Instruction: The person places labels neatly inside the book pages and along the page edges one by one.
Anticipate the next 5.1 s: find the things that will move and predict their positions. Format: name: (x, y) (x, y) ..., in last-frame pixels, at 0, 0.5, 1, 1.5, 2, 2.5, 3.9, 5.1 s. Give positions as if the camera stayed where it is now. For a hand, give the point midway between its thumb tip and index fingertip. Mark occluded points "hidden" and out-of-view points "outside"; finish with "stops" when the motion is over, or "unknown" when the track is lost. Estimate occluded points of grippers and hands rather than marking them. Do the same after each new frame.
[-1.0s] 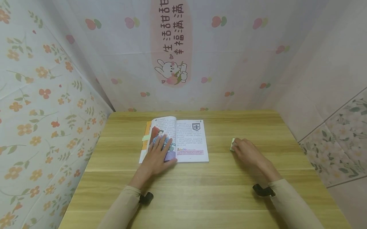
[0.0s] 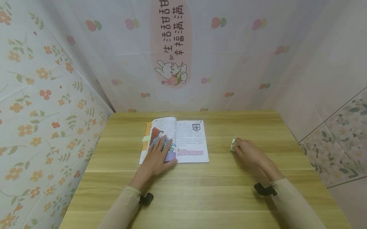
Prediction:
pale green sticky label: (233, 144) (233, 145) (233, 146) (230, 144) (226, 144) (219, 142) (209, 137) (206, 136)
right hand: (237, 148) (236, 148) (234, 147) (230, 145) (225, 145) (219, 143) (209, 139) (207, 138)

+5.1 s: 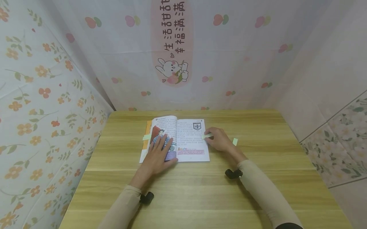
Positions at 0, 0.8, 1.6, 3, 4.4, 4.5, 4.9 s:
right hand: (207, 137) (208, 137) (207, 138) (206, 142) (204, 144) stops

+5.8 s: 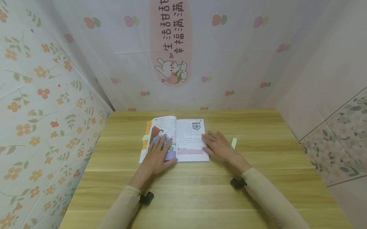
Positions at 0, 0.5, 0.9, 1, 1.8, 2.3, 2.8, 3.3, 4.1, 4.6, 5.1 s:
right hand: (204, 143) (206, 143) (208, 143) (208, 142) (210, 151) (208, 157) (208, 158) (208, 158) (209, 157) (207, 153) (203, 150)

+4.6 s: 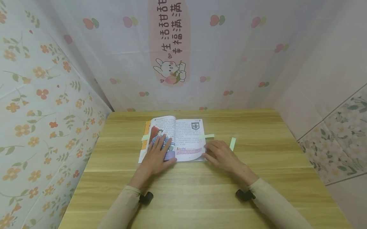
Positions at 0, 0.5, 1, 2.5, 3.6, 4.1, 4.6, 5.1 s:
right hand: (206, 153) (202, 150) (196, 149) (180, 149) (174, 150) stops

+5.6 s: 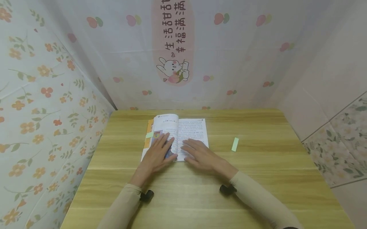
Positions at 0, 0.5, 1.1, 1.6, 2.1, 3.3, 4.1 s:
right hand: (185, 154) (199, 153) (225, 147) (236, 144) (236, 145) (236, 143) (238, 142)

